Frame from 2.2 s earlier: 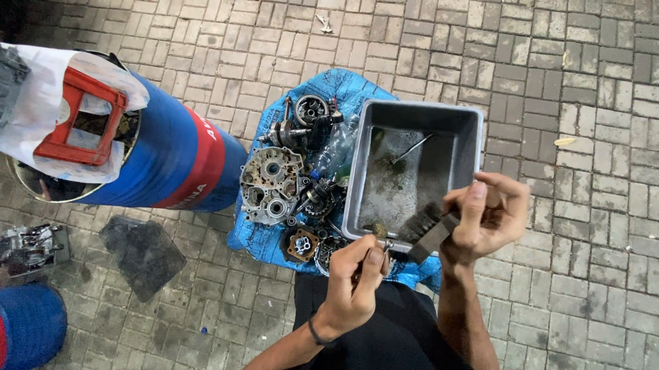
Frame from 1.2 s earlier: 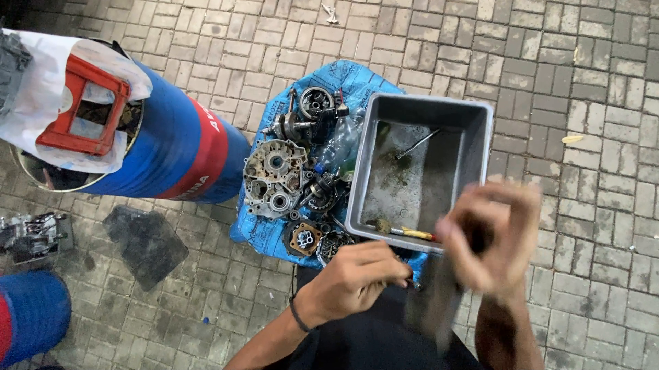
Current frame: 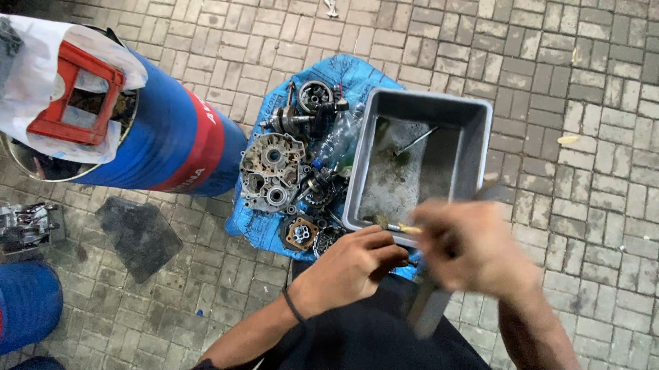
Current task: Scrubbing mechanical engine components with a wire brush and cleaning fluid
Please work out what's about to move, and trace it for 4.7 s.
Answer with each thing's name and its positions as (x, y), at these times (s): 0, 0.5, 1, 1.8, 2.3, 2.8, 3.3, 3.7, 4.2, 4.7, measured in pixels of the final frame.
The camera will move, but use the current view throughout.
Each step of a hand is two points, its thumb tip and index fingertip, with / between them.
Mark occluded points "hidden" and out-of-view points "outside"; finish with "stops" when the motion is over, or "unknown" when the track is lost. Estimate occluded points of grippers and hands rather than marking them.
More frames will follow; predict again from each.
wooden wire brush: (451, 262) (452, 237) (433, 281) (463, 227) (442, 252) (424, 282) (444, 241) (432, 266) (434, 255) (451, 254)
thin metal bolt: (406, 263) (399, 264) (380, 250) (399, 267) (392, 246) (379, 257) (380, 256) (384, 251) (388, 254) (389, 256)
left hand: (400, 264)/(406, 257) (393, 262)/(398, 263) (375, 255)/(400, 249) (401, 260)/(403, 266) (391, 235)/(399, 236) (385, 254)/(397, 261) (377, 242)/(388, 252) (380, 239)/(389, 243) (388, 248)/(394, 254) (384, 249)/(391, 253)
right hand: (428, 237)/(415, 230) (424, 199)/(416, 181) (395, 253)/(381, 243) (473, 173)/(482, 170) (446, 202)/(444, 200) (384, 257)/(396, 235) (447, 196)/(457, 186) (419, 222)/(428, 211) (417, 224)/(420, 211) (445, 212)/(460, 205)

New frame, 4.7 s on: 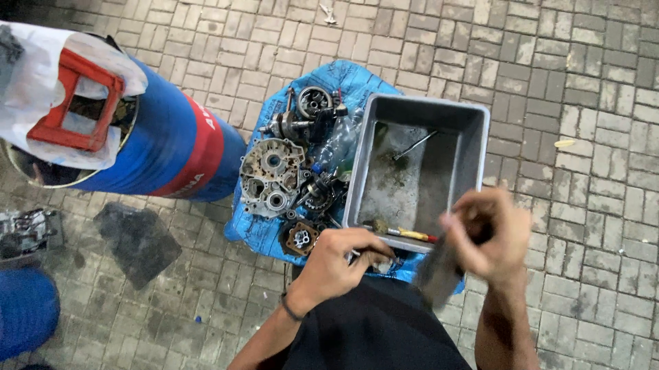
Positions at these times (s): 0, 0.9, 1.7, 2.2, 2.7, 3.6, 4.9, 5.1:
wooden wire brush: (451, 257) (440, 261) (452, 231) (415, 251) (465, 208) (490, 237) (389, 258) (377, 260)
thin metal bolt: (389, 260) (402, 268) (400, 250) (390, 232) (393, 250) (407, 256) (365, 218) (356, 222)
left hand: (384, 252)/(391, 257) (402, 255)/(408, 265) (394, 243)/(401, 247) (395, 231)/(397, 235) (393, 243)/(399, 248) (412, 250)/(415, 252) (363, 217)/(367, 215) (353, 224)/(353, 219)
right hand: (445, 216)/(459, 209) (427, 220)/(438, 216) (454, 185)/(466, 184) (401, 208)/(416, 201) (476, 167)/(479, 170) (503, 184)/(498, 183) (375, 212)/(379, 216) (363, 221)/(365, 221)

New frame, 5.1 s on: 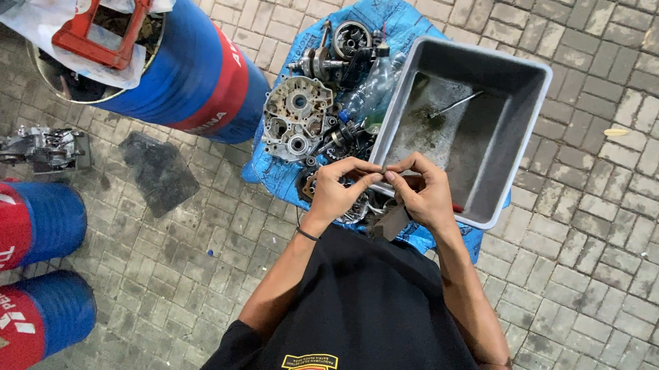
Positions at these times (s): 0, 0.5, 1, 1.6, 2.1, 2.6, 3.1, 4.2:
wooden wire brush: (397, 216) (431, 212) (467, 212) (430, 205) (411, 193) (411, 203) (407, 216) (328, 140)
thin metal bolt: (383, 173) (424, 176) (471, 177) (426, 162) (411, 159) (402, 172) (387, 177) hidden
small dark metal engine part: hidden hidden (338, 191) (347, 187) (347, 174) (383, 169) (371, 172) hidden
left hand: (381, 173)/(382, 167) (349, 199)/(343, 192) (347, 192)/(341, 193) (349, 183)/(349, 182) (341, 183)/(345, 177) (392, 173)/(386, 166) (378, 171)/(372, 167) (326, 185)/(322, 183)
right hand: (390, 173)/(392, 174) (428, 171)/(429, 171) (481, 173)/(476, 174) (427, 165)/(432, 156) (404, 155)/(404, 154) (404, 161)/(411, 173) (389, 180)/(391, 177) (313, 125)/(321, 122)

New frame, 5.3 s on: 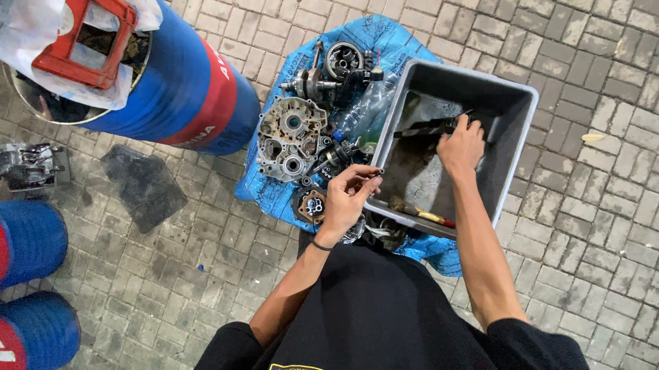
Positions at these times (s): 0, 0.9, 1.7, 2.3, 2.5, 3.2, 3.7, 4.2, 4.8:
wooden wire brush: (438, 126) (446, 127) (498, 217) (469, 280) (517, 217) (527, 222) (508, 291) (485, 255) (478, 265)
small dark metal engine part: (375, 173) (387, 177) (419, 215) (426, 247) (433, 255) (440, 261) (428, 233) (435, 260) (429, 259)
left hand: (379, 178)/(378, 171) (391, 182)/(391, 174) (416, 213)/(418, 209) (431, 247)/(430, 242) (434, 253)/(431, 256) (439, 261)/(439, 256) (428, 240)/(428, 228) (434, 259)/(435, 258) (431, 256)/(431, 255)
right hand: (446, 137)/(459, 123) (446, 124)/(481, 140) (532, 195)/(487, 203) (453, 282)/(457, 288) (509, 195)/(510, 204) (521, 203)/(515, 210) (514, 294)/(485, 279) (478, 253)/(465, 250) (446, 293)/(443, 276)

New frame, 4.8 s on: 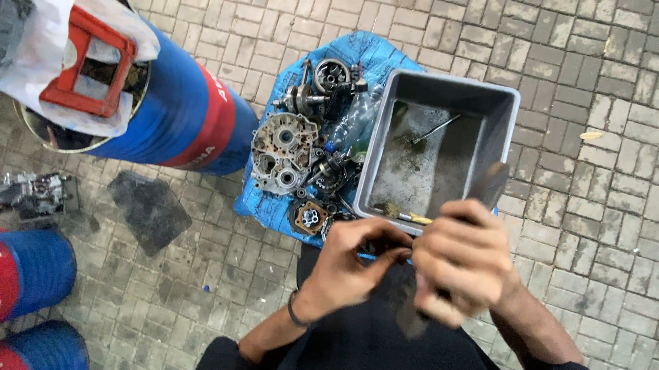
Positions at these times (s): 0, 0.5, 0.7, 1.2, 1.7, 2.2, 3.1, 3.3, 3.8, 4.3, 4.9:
wooden wire brush: (451, 252) (457, 264) (447, 276) (459, 232) (440, 253) (477, 232) (514, 182) (443, 245) (500, 200) (455, 267) (505, 247)
small dark metal engine part: (409, 252) (407, 240) (410, 234) (404, 225) (409, 243) (411, 248) (411, 233) (413, 228) (414, 233) (424, 241) (427, 249)
left hand: (410, 249)/(411, 248) (405, 241)/(405, 239) (407, 237)/(408, 233) (403, 230)/(404, 228) (410, 244)/(410, 248) (408, 247)/(407, 253) (407, 233)/(406, 244) (410, 232)/(411, 233) (407, 238)/(408, 230) (418, 243)/(412, 246) (419, 250)/(418, 254)
right hand: (421, 280)/(421, 266) (442, 232)/(423, 231) (430, 241)/(418, 231) (464, 205)/(461, 193) (434, 248)/(438, 237) (483, 217)/(493, 207) (508, 162)/(514, 149) (431, 245)/(424, 242) (500, 186)/(506, 171) (448, 265)/(451, 259) (519, 229)/(524, 212)

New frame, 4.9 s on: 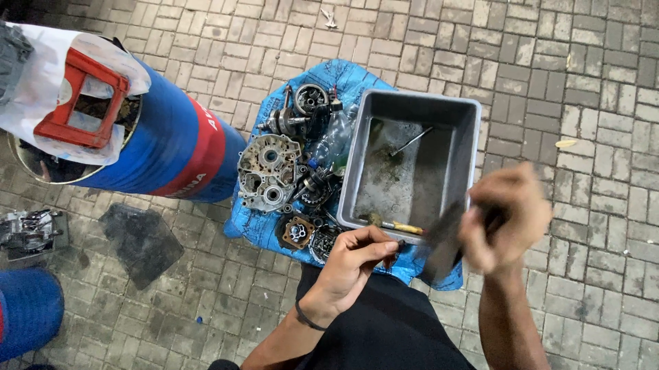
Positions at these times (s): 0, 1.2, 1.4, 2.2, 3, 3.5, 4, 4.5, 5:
wooden wire brush: (463, 231) (459, 217) (457, 228) (433, 236) (419, 251) (464, 203) (418, 265) (414, 255) (455, 202)
small dark metal engine part: (399, 245) (392, 253) (385, 241) (384, 237) (389, 247) (385, 250) (391, 238) (389, 245) (382, 239)
left hand: (393, 246)/(392, 249) (390, 252)/(389, 265) (377, 241)/(388, 242) (381, 237)/(384, 242) (386, 249)/(383, 259) (380, 251)/(386, 255) (386, 242)/(393, 245) (387, 249)/(391, 249) (377, 244)/(383, 244)
right hand: (473, 214)/(475, 198) (469, 202)/(461, 198) (457, 207)/(457, 194) (433, 204)/(440, 196) (410, 244)/(431, 256) (468, 178)/(482, 173) (391, 232)/(387, 230) (407, 245)/(403, 235) (466, 177)/(487, 153)

